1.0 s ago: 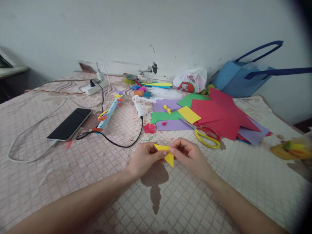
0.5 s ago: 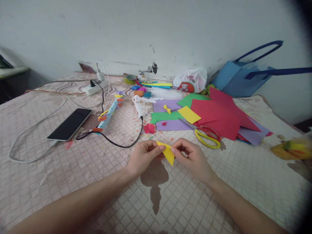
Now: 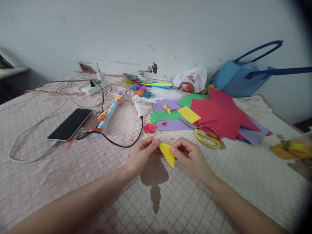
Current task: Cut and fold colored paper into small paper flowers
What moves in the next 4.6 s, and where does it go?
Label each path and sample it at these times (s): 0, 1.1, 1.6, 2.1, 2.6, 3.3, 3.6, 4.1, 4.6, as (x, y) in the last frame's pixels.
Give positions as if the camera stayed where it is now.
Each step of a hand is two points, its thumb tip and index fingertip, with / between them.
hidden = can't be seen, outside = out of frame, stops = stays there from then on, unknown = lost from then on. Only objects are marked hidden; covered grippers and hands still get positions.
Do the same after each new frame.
folded yellow paper triangle: (168, 153) (167, 148) (168, 148) (163, 153) (162, 149) (161, 157) (161, 154) (163, 155) (165, 150)
left hand: (162, 140)/(163, 147) (175, 160)/(171, 165) (179, 168)/(173, 170) (163, 141)/(167, 152) (163, 145)/(161, 144) (160, 138)/(161, 150) (168, 151)/(162, 154) (167, 148)/(162, 154) (170, 154)/(161, 158)
right hand: (172, 149)/(174, 154) (173, 145)/(176, 151) (173, 145)/(176, 150) (177, 155)/(170, 158) (169, 149)/(172, 157) (165, 157)/(171, 162) (166, 154)/(170, 160) (166, 154)/(171, 159) (172, 145)/(172, 152)

